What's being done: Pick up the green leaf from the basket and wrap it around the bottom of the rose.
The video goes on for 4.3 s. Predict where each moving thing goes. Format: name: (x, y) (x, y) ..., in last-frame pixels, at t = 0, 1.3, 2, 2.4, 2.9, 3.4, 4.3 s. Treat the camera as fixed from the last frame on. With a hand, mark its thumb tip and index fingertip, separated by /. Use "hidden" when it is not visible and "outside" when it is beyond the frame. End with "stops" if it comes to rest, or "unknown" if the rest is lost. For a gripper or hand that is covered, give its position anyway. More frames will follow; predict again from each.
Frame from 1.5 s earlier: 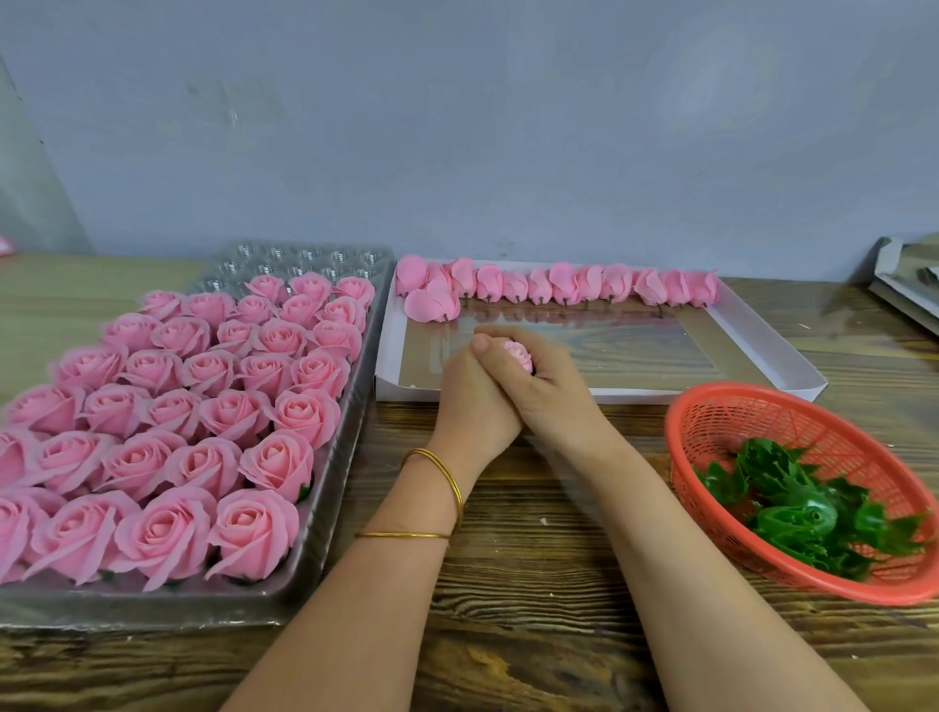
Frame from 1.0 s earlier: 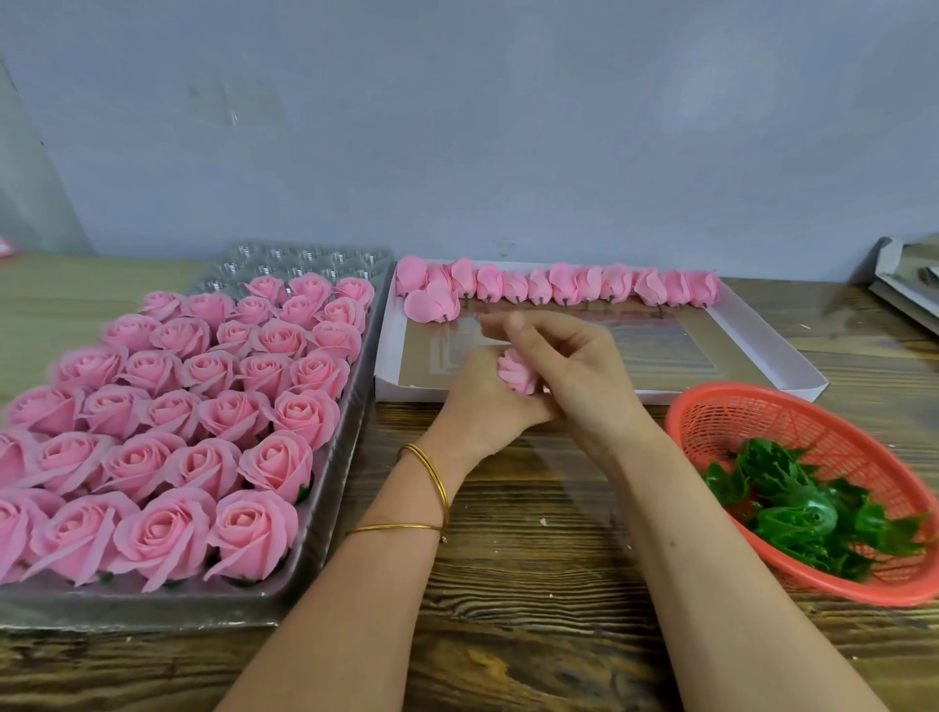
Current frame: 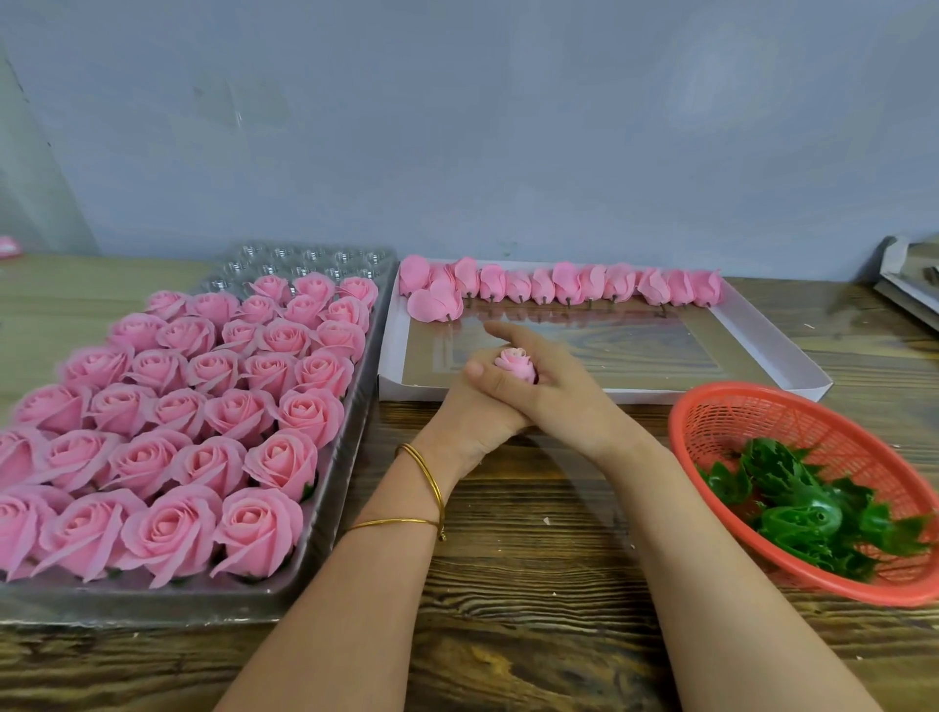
pink soap rose: (514, 366) (521, 359) (518, 370) (523, 356) (474, 336) (462, 328) (484, 334)
left hand: (550, 381)/(557, 378) (539, 353)/(552, 361) (561, 394)/(561, 385) (563, 397)/(560, 375) (525, 361)/(518, 356) (528, 335)/(492, 346) (535, 335)/(530, 313)
right hand: (472, 369)/(476, 324) (473, 341)/(467, 326) (508, 327)/(470, 338) (475, 370)/(471, 343) (519, 327)/(492, 317) (484, 367)/(468, 345) (491, 374)/(473, 345)

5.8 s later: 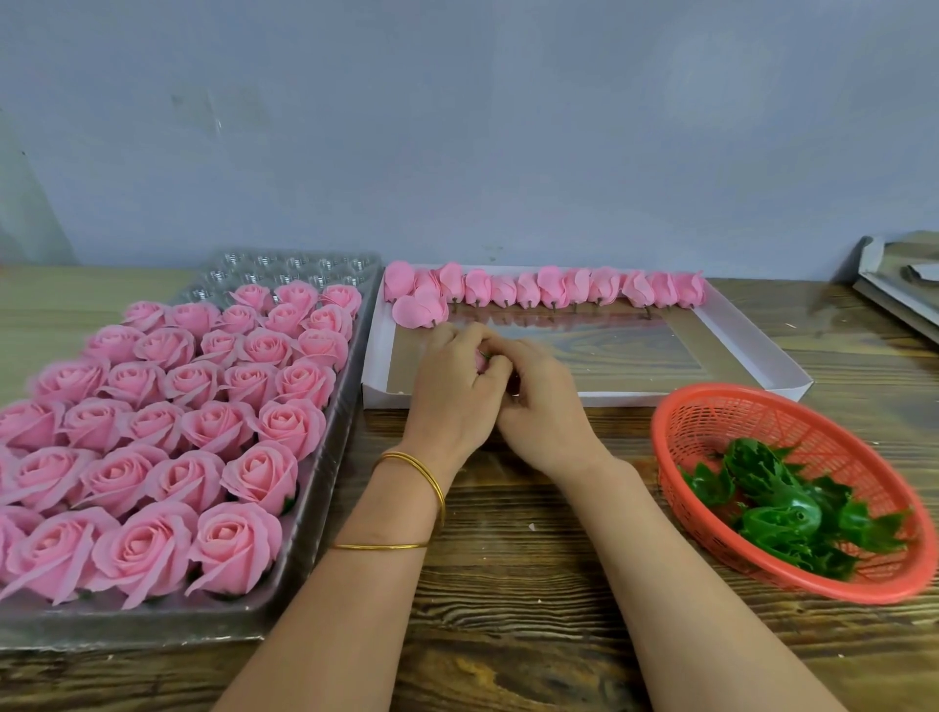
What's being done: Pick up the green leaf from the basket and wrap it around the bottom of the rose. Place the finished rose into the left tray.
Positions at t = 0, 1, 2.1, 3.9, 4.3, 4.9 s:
left hand: (494, 359)/(503, 354) (487, 349)/(495, 354) (370, 193)/(367, 212) (224, 307)/(221, 302) (234, 310)/(234, 302) (237, 311)/(241, 298)
right hand: (489, 387)/(464, 353) (500, 385)/(484, 365) (489, 376)/(492, 369) stops

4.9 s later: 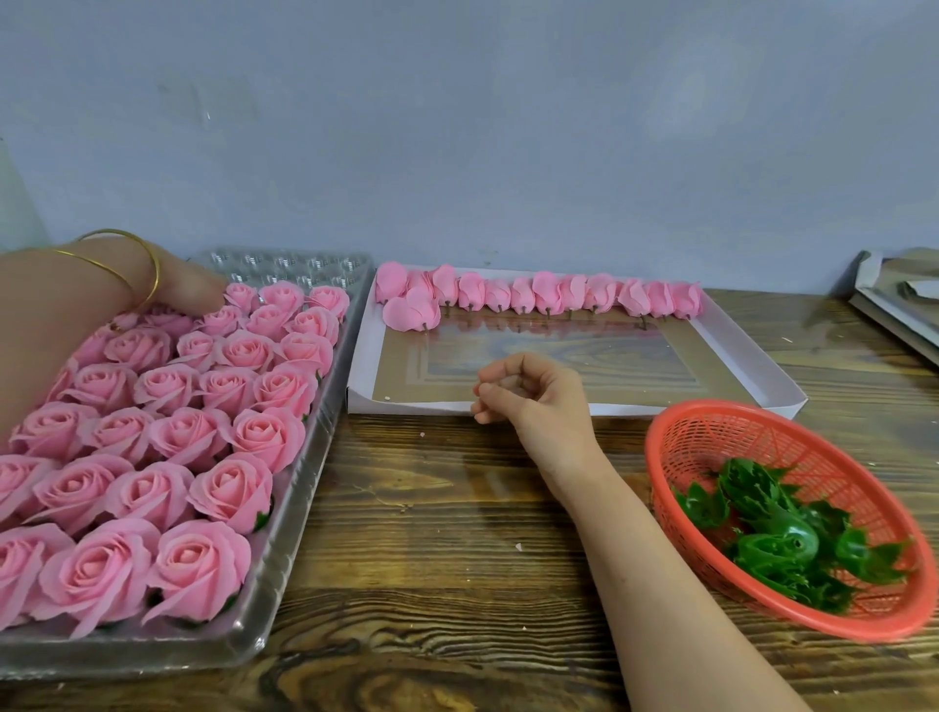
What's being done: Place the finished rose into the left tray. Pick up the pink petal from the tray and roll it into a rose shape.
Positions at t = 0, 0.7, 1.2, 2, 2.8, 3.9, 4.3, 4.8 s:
pink soap rose bud: (411, 311) (411, 311) (411, 311) hidden (464, 227) (467, 344) (480, 355) (486, 351)
left hand: (220, 310)/(225, 296) (203, 304)/(204, 303) (403, 239)/(388, 249) (428, 302)/(410, 283) (465, 224)/(441, 234) (483, 350)/(461, 336) (481, 382)/(469, 353) (480, 368)/(455, 332)
right hand: (483, 394)/(480, 386) (500, 389)/(489, 371) (503, 388)/(493, 371) (502, 385)/(493, 371) (509, 386)/(498, 371) (489, 359)/(482, 364) (452, 370)/(481, 378) (468, 369)/(484, 361)

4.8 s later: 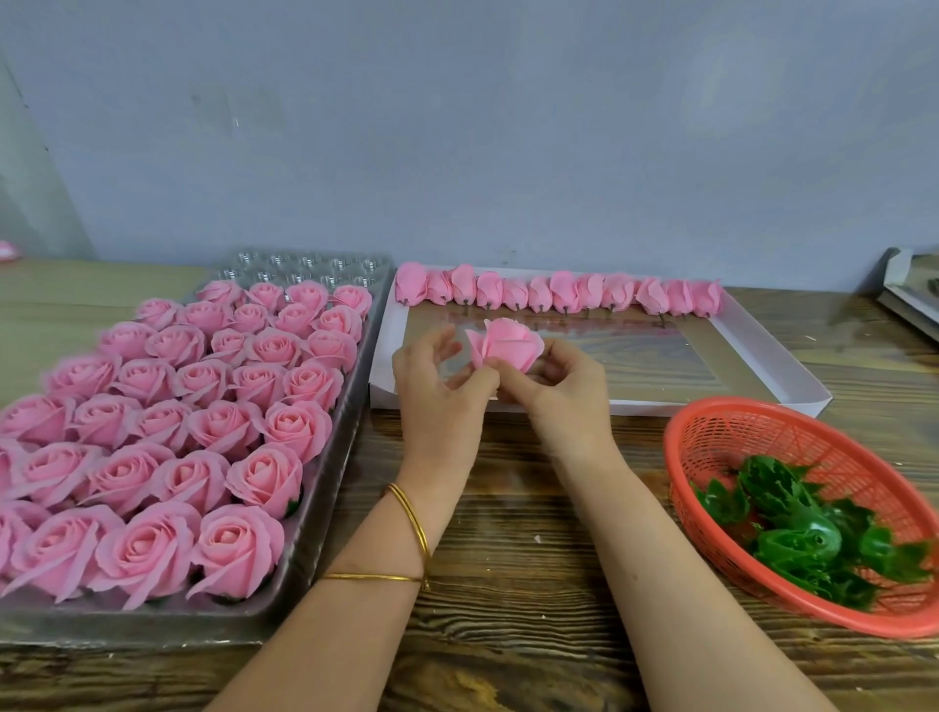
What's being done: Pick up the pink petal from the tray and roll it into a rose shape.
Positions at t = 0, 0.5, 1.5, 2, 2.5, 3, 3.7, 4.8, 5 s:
pink soap rose bud: (505, 348) (493, 356) (487, 353) (476, 367) (460, 370) (467, 373) (460, 372) stops
left hand: (499, 364)/(475, 329) (535, 380)/(497, 332) (525, 393)/(489, 331) (522, 373)/(516, 358) (515, 368)/(506, 369) (514, 383)/(474, 360) (506, 385)/(479, 383) (508, 367)/(508, 372) (505, 369)/(511, 377)
right hand: (487, 365)/(502, 357) (486, 380)/(501, 374) (479, 387)/(469, 364) (480, 408)/(465, 383) (493, 402)/(481, 358) (489, 371)/(486, 380) (499, 385)/(479, 376) (474, 430)/(477, 353) (454, 428)/(472, 345)

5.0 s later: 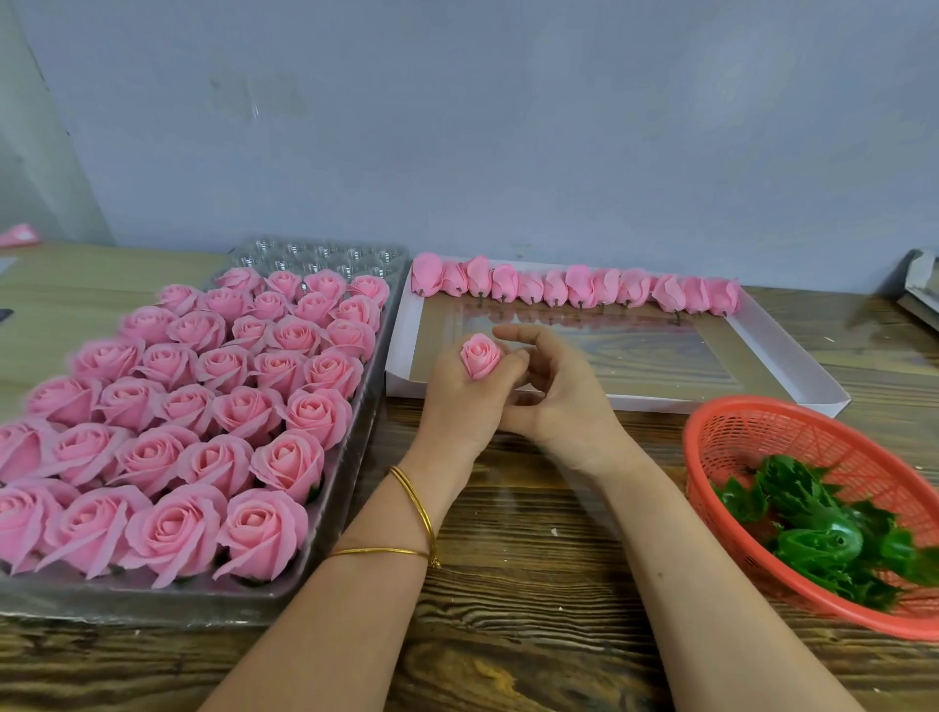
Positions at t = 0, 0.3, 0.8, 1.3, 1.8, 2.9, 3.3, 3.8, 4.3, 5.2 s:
left hand: (524, 362)/(531, 370) (546, 365)/(532, 364) (538, 338)/(530, 362) (514, 391)/(524, 374) (514, 361)/(526, 353) (525, 370)/(527, 362) (539, 373)/(537, 370) (533, 354)/(530, 372) (538, 358)/(536, 362) (550, 374)/(543, 371)
right hand: (473, 419)/(491, 337) (482, 411)/(501, 333) (485, 410)/(494, 341) (488, 398)/(497, 343) (507, 392)/(494, 346) (486, 402)/(504, 328) (499, 407)/(501, 328) (483, 417)/(496, 329) (495, 413)/(494, 333) (497, 412)/(495, 340)

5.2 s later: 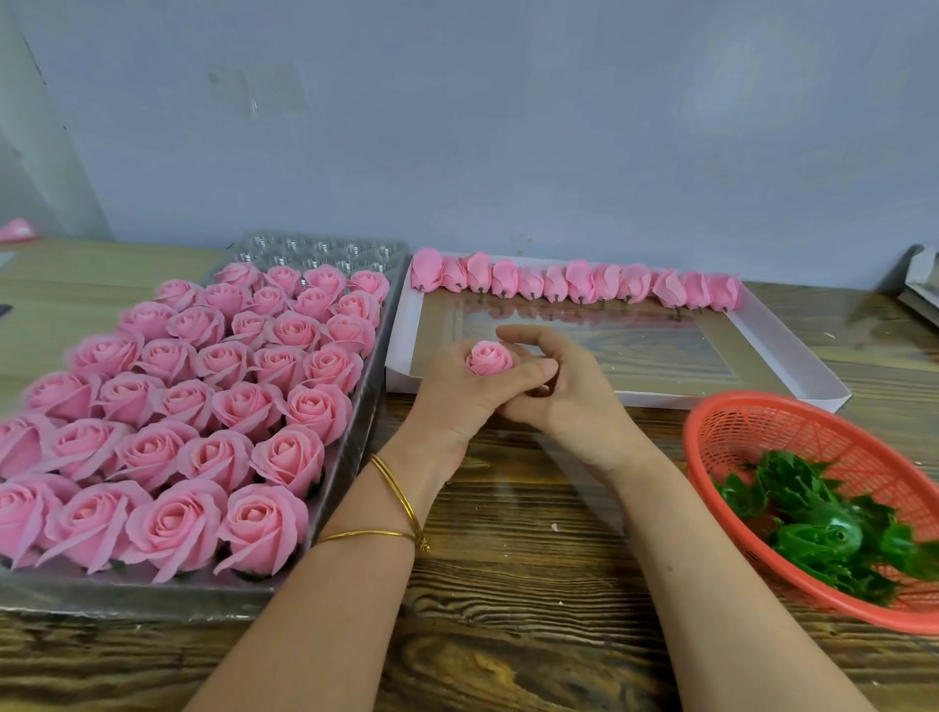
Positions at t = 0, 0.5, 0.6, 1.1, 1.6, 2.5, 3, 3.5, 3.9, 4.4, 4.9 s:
left hand: (551, 369)/(544, 366) (547, 338)/(542, 366) (545, 335)/(540, 364) (504, 308)/(521, 372) (500, 314)/(524, 372) (518, 303)/(518, 368) (498, 303)/(514, 376) (527, 314)/(527, 370) (542, 338)/(548, 359) (547, 340)/(546, 358) (536, 337)/(549, 354)
right hand: (498, 408)/(496, 335) (495, 389)/(502, 330) (498, 386)/(500, 330) (491, 376)/(499, 325) (494, 404)/(499, 328) (470, 417)/(479, 327) (489, 406)/(496, 324) (481, 406)/(496, 326) (489, 408)/(496, 325) (494, 407)/(504, 322) (482, 409)/(499, 322)

